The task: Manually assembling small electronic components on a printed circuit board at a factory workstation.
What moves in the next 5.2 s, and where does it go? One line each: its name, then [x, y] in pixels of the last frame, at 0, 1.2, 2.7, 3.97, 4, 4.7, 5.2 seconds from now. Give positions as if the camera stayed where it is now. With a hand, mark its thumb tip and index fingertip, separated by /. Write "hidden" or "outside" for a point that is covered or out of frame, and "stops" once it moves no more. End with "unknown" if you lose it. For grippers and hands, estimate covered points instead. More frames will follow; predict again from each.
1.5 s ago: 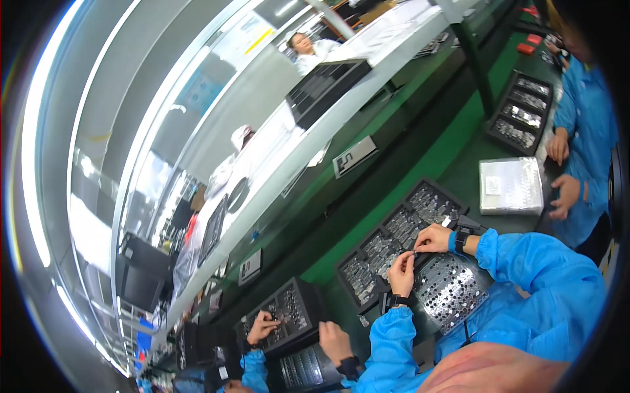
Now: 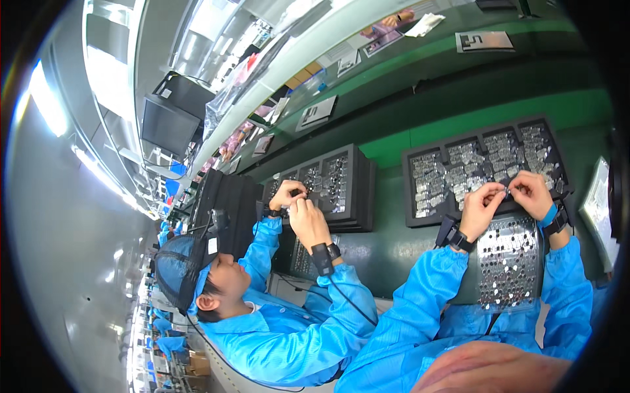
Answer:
small circuit board: [502, 194] [496, 192] [500, 181] [508, 189] [508, 189] [479, 200] hidden
left hand: [501, 194]/[501, 187] [496, 190]/[497, 187] [503, 182]/[499, 179] [515, 178]/[508, 172] [515, 177]/[508, 172] [468, 174]/[466, 167] [477, 181]/[477, 172]
right hand: [513, 190]/[514, 189] [508, 190]/[505, 185] [529, 152]/[527, 149] [529, 154]/[527, 148] [529, 154]/[527, 148] [502, 241]/[495, 234] [505, 211]/[503, 209]

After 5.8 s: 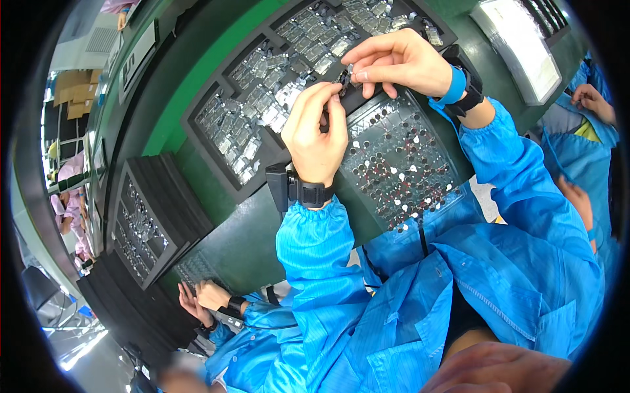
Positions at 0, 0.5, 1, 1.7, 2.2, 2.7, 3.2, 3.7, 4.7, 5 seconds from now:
small circuit board: [344, 82] [334, 93] [334, 93] [331, 96] [332, 99] [331, 100] [330, 100] [330, 100] [334, 97] [316, 83]
coin vibration motor with wires: [350, 69] hidden hidden [364, 81] [362, 82] [361, 83] hidden hidden hidden hidden
left hand: [334, 95]/[336, 84] [343, 96]/[340, 93] [342, 96]/[339, 92] [337, 98]/[323, 80] [344, 99]/[317, 72] [341, 99]/[316, 73] [340, 98]/[317, 73] [341, 98]/[321, 75] [341, 97]/[326, 78] [323, 84]/[314, 73]
right hand: [361, 73]/[344, 65] [359, 88]/[344, 80] [359, 89]/[349, 84] [359, 88]/[354, 81] [357, 89]/[353, 83] [355, 90]/[352, 83] [354, 91]/[351, 83] [354, 91]/[350, 83] [356, 88]/[351, 83] [369, 38]/[358, 30]

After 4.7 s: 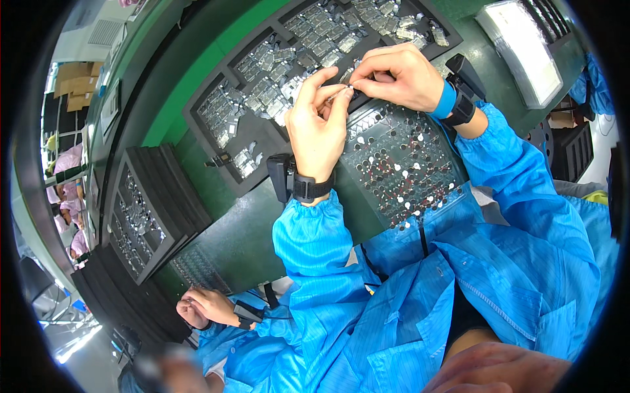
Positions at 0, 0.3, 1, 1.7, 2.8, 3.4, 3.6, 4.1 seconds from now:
small circuit board: [340, 92] [322, 77] [346, 45] hidden hidden hidden hidden hidden
small circuit board: hidden hidden hidden [310, 34] [321, 99] [326, 101] [328, 100] [344, 79]
coin vibration motor with wires: hidden hidden hidden hidden [363, 76] [362, 75] [366, 73] [378, 67]
left hand: [347, 93]/[333, 73] [330, 78]/[321, 68] [348, 47]/[335, 43] [320, 37]/[303, 36] [338, 83]/[339, 79] [344, 86]/[340, 80] [345, 85]/[343, 80] [348, 83]/[342, 71]
right hand: [362, 84]/[357, 78] [377, 35]/[366, 27] [386, 23]/[381, 16] [376, 141]/[367, 136] [368, 67]/[363, 64] [359, 87]/[350, 69] [364, 85]/[355, 72] [371, 74]/[368, 67]

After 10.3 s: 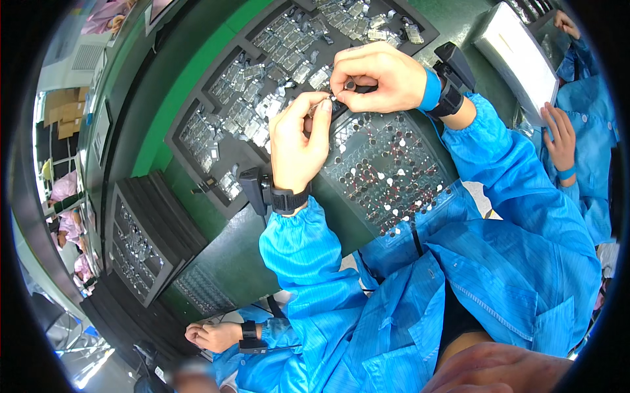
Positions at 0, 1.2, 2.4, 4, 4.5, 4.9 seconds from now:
coin vibration motor with wires: [349, 85] [348, 84] [352, 72] [355, 87] [352, 78] [349, 83]
right hand: [346, 97]/[344, 89] [341, 93]/[340, 85] [343, 82]/[343, 79] [346, 99]/[342, 92] [344, 85]/[345, 79] [343, 93]/[341, 85]

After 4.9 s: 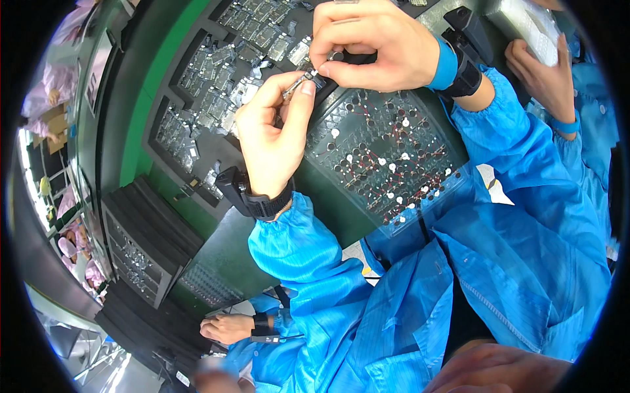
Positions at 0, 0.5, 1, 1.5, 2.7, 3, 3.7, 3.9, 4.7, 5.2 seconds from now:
coin vibration motor with wires: [336, 57] [338, 56] [338, 60] [339, 57] [330, 57] [329, 53] [301, 66] [298, 63] [339, 57] [338, 62]
right hand: [329, 69]/[325, 60] [333, 68]/[329, 60] [334, 67]/[327, 63] [334, 69]/[331, 63] [332, 51]/[329, 45] [330, 44]/[319, 43] [330, 72]/[317, 64] [327, 74]/[313, 65] [335, 69]/[328, 62] [333, 75]/[328, 68]

